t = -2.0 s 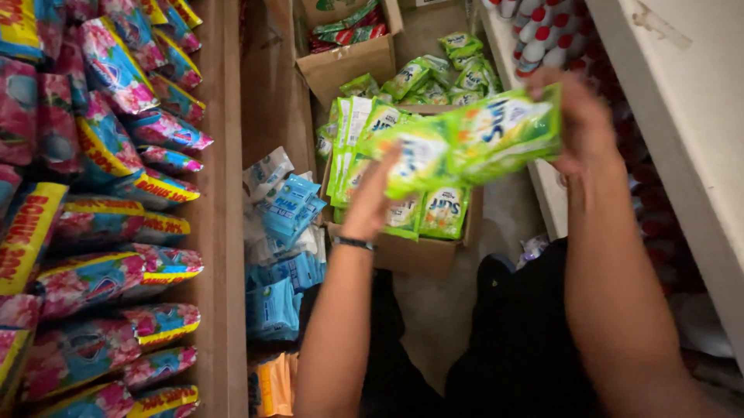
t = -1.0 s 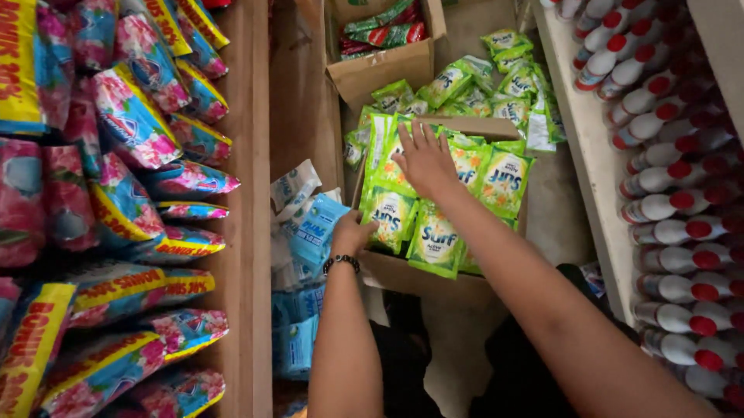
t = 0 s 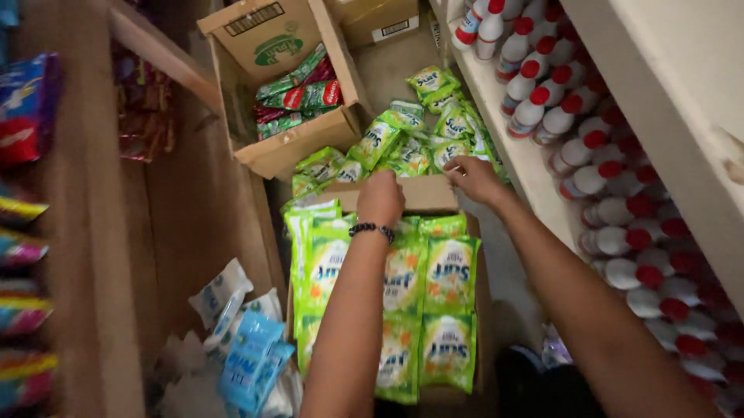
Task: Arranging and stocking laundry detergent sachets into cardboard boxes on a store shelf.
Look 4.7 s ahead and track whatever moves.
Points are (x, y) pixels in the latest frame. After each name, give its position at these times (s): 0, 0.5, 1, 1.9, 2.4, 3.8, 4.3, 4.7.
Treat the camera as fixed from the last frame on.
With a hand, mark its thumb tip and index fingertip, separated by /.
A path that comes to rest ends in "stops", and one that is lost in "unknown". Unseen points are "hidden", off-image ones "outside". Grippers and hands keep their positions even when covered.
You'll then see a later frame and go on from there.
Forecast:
green Surf sachet strip: (409, 158) (409, 158) (406, 147) (388, 176) (399, 171) hidden outside outside
left hand: (398, 184)/(394, 181) (415, 199)/(412, 192) (398, 160)/(399, 156) (401, 218)/(394, 210) (394, 202)/(382, 178) unknown
right hand: (449, 174)/(447, 169) (422, 187)/(412, 171) (412, 159)/(411, 149) (426, 190)/(410, 172) (431, 180)/(434, 176) unknown

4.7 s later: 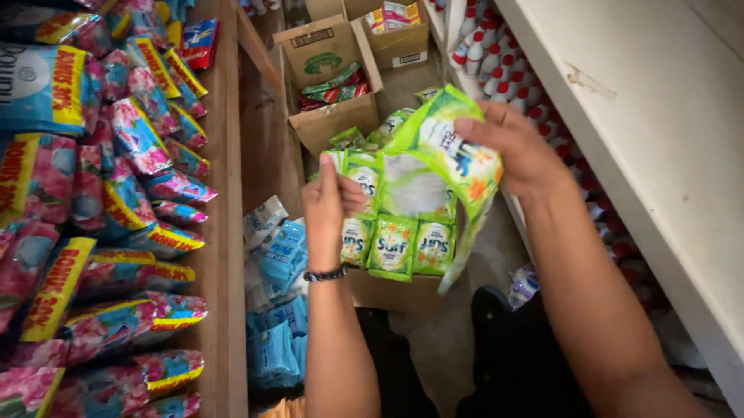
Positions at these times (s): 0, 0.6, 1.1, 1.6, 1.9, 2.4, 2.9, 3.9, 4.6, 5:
green Surf sachet strip: (448, 157) (430, 187) (423, 190) (406, 188) (414, 171) (375, 179) (336, 196) (423, 166) (457, 186) (406, 192)
left hand: (328, 165)/(362, 191) (390, 166)/(393, 132) (380, 174)/(381, 148) (362, 162)/(361, 153) (371, 150)/(392, 137) (364, 154)/(350, 142) (285, 157)/(276, 149) (414, 184)/(403, 153) (412, 190)/(467, 216) (357, 182)/(331, 183)
right hand: (461, 128)/(444, 121) (441, 136)/(437, 131) (425, 167)/(417, 153) (412, 156)/(411, 132) (430, 128)/(431, 125) (404, 217)/(392, 202) (431, 282)/(425, 270) (441, 134)/(442, 121) (575, 134)/(502, 160) (460, 180)/(457, 162)

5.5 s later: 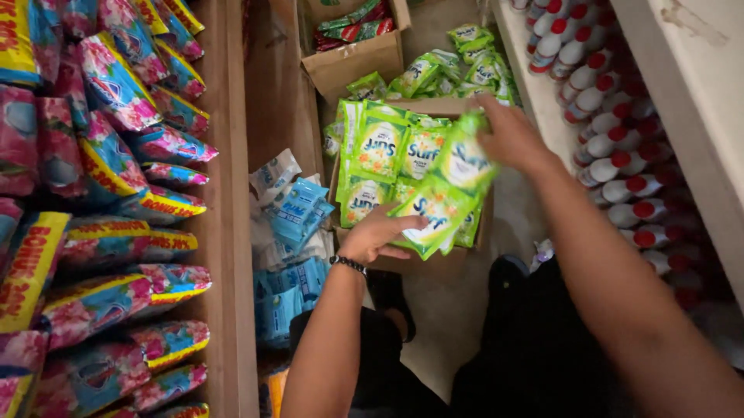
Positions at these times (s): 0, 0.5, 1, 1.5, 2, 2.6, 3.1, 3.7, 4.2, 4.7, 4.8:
green Surf sachet strip: (448, 186) (410, 175) (412, 172) (415, 176) (414, 171) (407, 200) stops
green Surf sachet strip: (416, 74) (416, 74) (416, 74) (416, 74) (416, 74) (416, 74) (416, 74) (444, 77) (467, 4) outside outside
left hand: (425, 221)/(399, 206) (417, 217)/(382, 186) (434, 222)/(424, 180) (439, 218)/(401, 171) (438, 217)/(398, 169) (436, 128)/(428, 122) (420, 133)/(417, 133) (421, 130)/(417, 119) (433, 49)/(435, 37) (470, 35)/(466, 7) (454, 56)/(448, 34)
right hand: (483, 137)/(475, 103) (425, 144)/(439, 108) (430, 137)/(431, 115) (407, 163)/(414, 130) (405, 156)/(413, 118) (499, 139)/(495, 138) (460, 118)/(455, 107) (446, 120)/(444, 121) (460, 34)/(456, 25) unknown

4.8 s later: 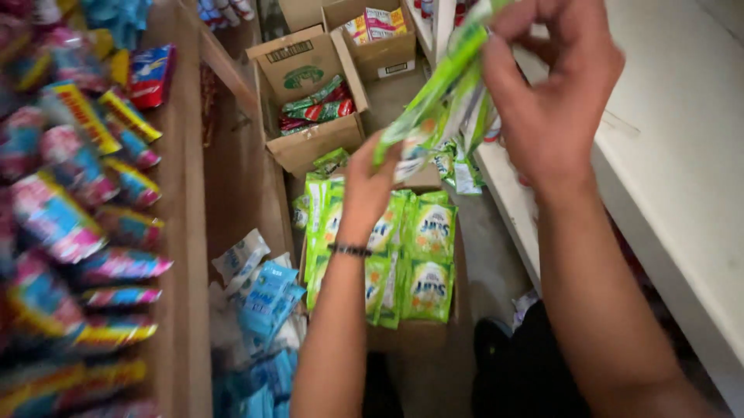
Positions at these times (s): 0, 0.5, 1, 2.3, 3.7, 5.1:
green Surf sachet strip: (442, 93) (371, 284) (444, 292) (451, 379) (387, 266) (278, 286)
left hand: (398, 146)/(392, 127) (359, 226)/(330, 185) (411, 246)/(369, 174) (423, 263)/(423, 200) (341, 203)/(348, 169) (205, 224)/(176, 209)
right hand: (498, 44)/(512, 27) (437, 243)/(428, 211) (455, 199)/(449, 184) (464, 265)/(434, 239) (419, 204)/(413, 184) (432, 281)/(415, 256)

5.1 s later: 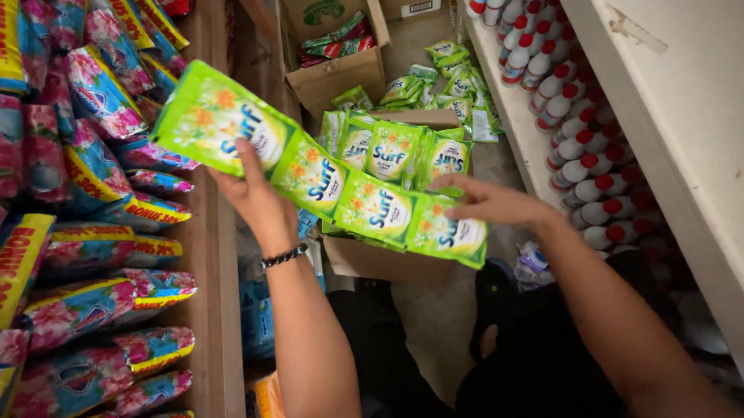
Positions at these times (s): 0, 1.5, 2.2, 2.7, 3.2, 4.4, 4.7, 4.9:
green Surf sachet strip: (320, 176) (523, 164) (486, 207) (461, 188) (456, 175) (468, 165) (467, 168) (464, 171)
left hand: (241, 144)/(214, 131) (433, 173)/(471, 187) (451, 244)/(431, 238) (434, 237)/(412, 232) (461, 228)/(438, 202) (464, 233)/(470, 207) stops
right hand: (448, 220)/(432, 199) (666, 102)/(562, 141) (480, 171)/(468, 143) (426, 168)/(440, 139) (424, 159)/(434, 140) (456, 159)/(450, 134) (458, 168)/(470, 165) (458, 167)/(464, 159)

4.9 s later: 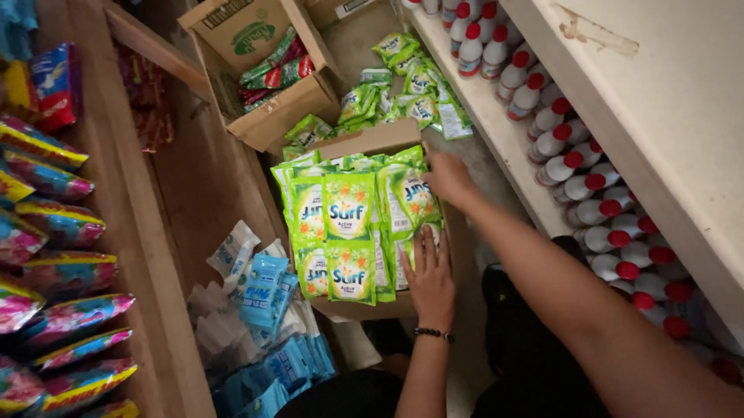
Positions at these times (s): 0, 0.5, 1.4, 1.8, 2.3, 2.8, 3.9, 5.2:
green Surf sachet strip: (415, 221) (412, 244) stops
green Surf sachet strip: (359, 102) (359, 102) (359, 102) (359, 102) (359, 102) (346, 126) (315, 100) hidden
left hand: (441, 260)/(439, 230) (461, 265)/(456, 235) (393, 209)/(377, 196) (339, 163)/(330, 155) (354, 165)/(353, 166) (356, 175)/(354, 175) (352, 119)/(322, 86) unknown
right hand: (423, 175)/(428, 164) (427, 163)/(431, 150) (411, 139)/(412, 133) (403, 142)/(402, 135) (390, 155)/(372, 143) (382, 153)/(373, 143) (371, 102)/(361, 84) unknown

